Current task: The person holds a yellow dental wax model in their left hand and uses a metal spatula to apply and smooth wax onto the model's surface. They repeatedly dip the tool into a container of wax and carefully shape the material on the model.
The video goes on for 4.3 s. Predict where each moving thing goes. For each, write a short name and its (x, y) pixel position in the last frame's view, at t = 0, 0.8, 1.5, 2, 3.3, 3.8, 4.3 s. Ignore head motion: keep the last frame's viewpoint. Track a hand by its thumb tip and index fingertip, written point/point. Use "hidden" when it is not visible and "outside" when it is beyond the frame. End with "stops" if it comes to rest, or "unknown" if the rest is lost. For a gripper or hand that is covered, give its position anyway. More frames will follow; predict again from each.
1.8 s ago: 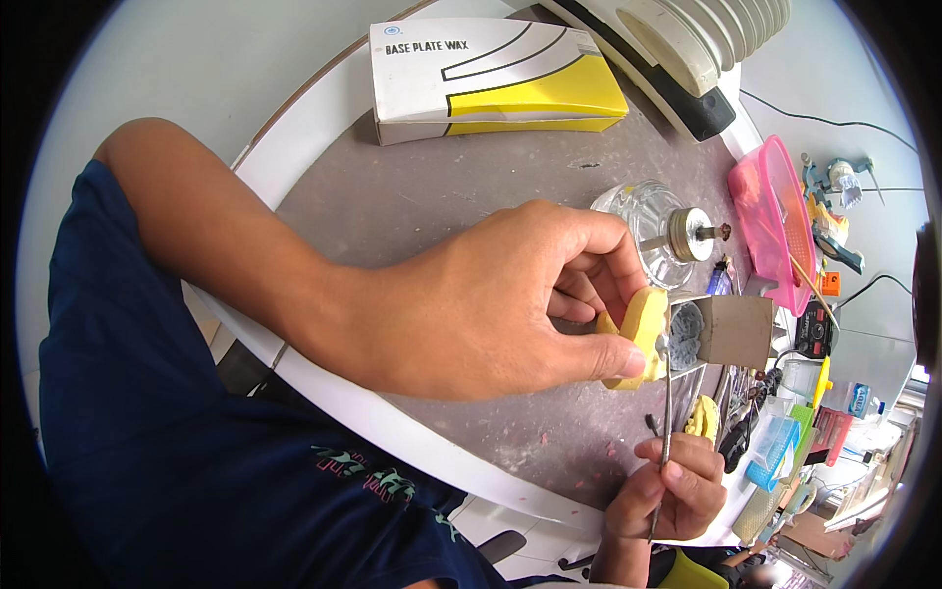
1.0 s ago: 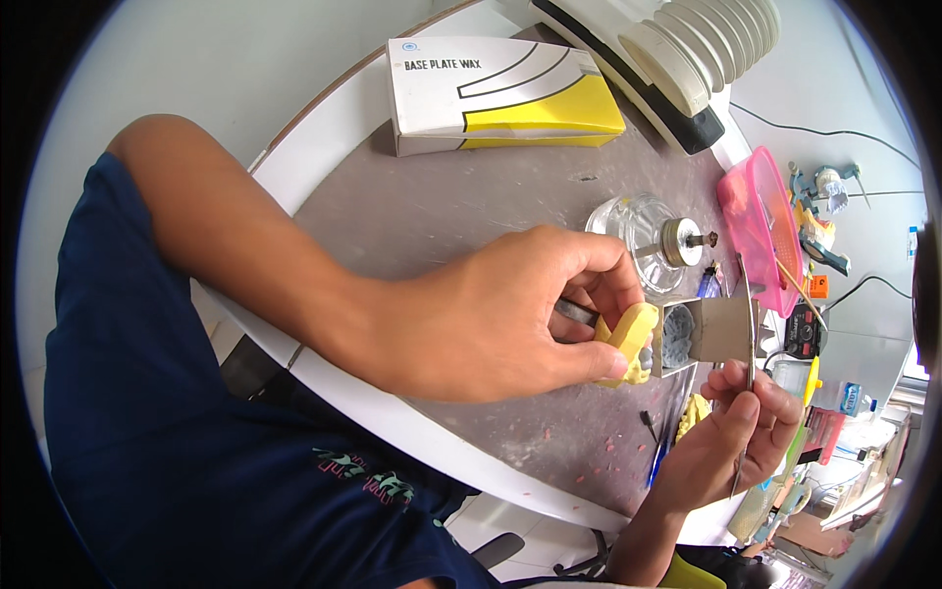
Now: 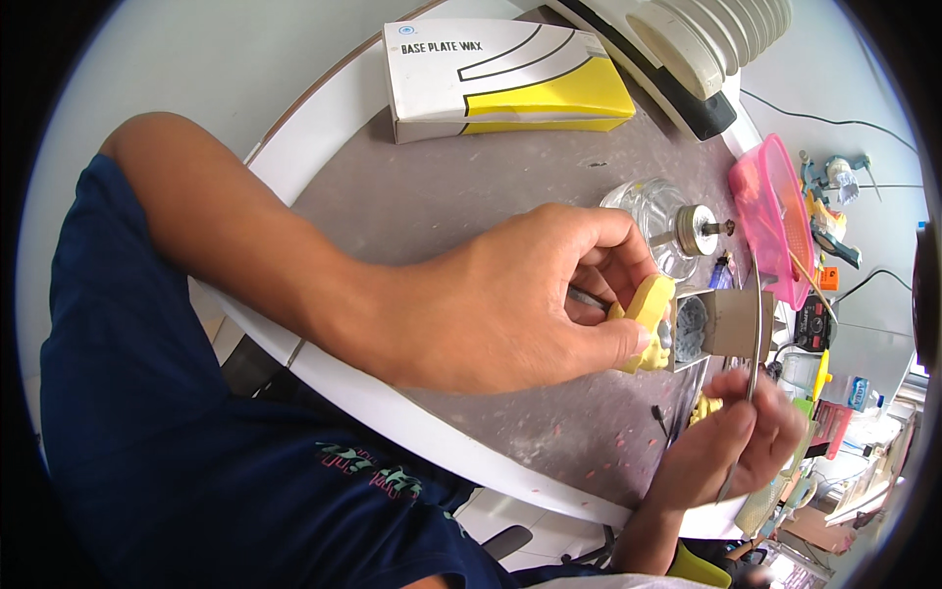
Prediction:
metal wax spatula: (754, 375) (676, 419) (727, 425) (756, 356) (718, 394) stops
left hand: (640, 352)/(652, 300) (643, 359)/(646, 299) (642, 369)/(644, 311) (644, 367)/(638, 313) unknown
right hand: (736, 417)/(762, 402) (656, 459)/(683, 448) (701, 453)/(732, 445) (749, 377)/(766, 371) (712, 383)/(723, 386) stops

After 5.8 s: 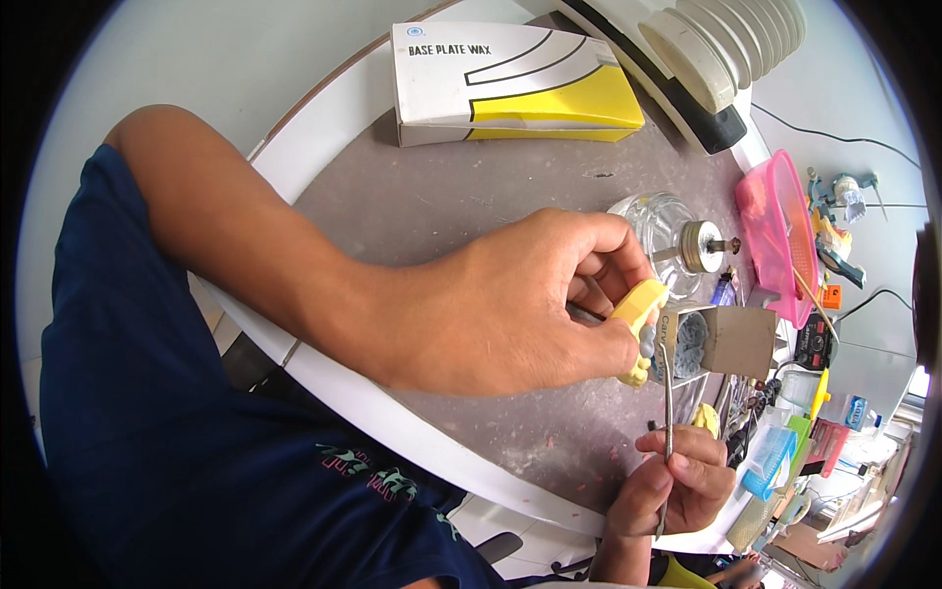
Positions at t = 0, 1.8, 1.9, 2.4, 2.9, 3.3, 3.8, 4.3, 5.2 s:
yellow dental model: (637, 321) hidden hidden (645, 342) (645, 347) (646, 342) (647, 338) hidden hidden
metal wax spatula: (668, 439) (669, 449) (668, 448) (712, 455) (767, 378) (761, 372) (682, 450) (668, 444) (668, 441)
right hand: (650, 464)/(678, 451) (644, 474)/(676, 468) (642, 475)/(675, 468) (690, 478)/(719, 466) (783, 387)/(778, 376) (776, 390)/(772, 378) (656, 478)/(693, 474) (646, 472)/(673, 467) (643, 470)/(670, 467)

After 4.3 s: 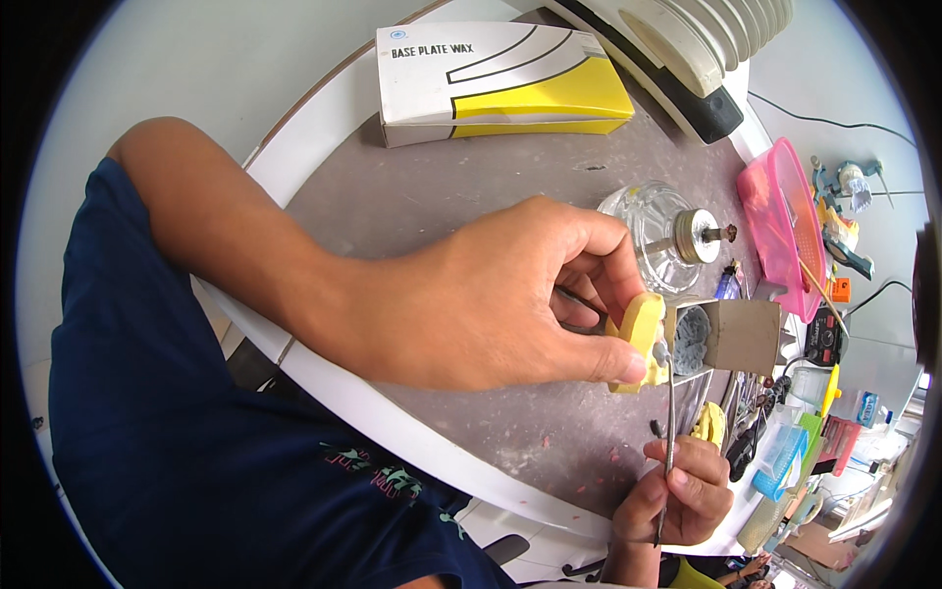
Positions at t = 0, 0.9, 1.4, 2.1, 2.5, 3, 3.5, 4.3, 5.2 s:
metal wax spatula: (670, 445) (670, 441) (754, 414) (766, 364) (772, 370) (669, 448) (660, 449) (666, 444) (667, 443)
right hand: (648, 474)/(674, 468) (644, 472)/(671, 468) (739, 449)/(760, 434) (768, 386)/(782, 372) (763, 400)/(784, 384) (645, 485)/(671, 473) (640, 473)/(671, 470) (642, 471)/(670, 467) (644, 467)/(673, 462)

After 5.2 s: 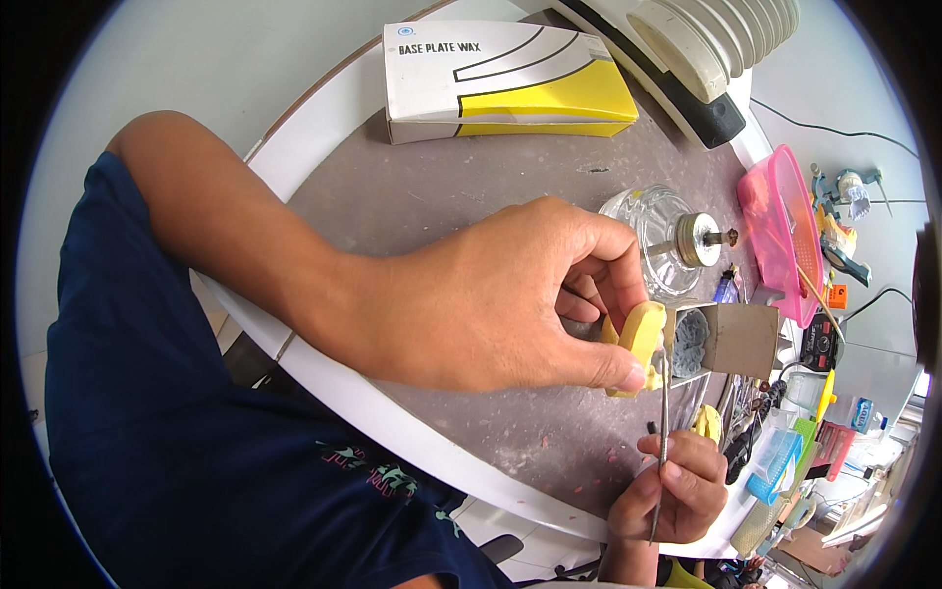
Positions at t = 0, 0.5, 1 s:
metal wax spatula: (664, 445) (722, 445) (661, 452)
right hand: (641, 468)/(670, 463) (695, 479)/(727, 463) (642, 483)/(666, 472)

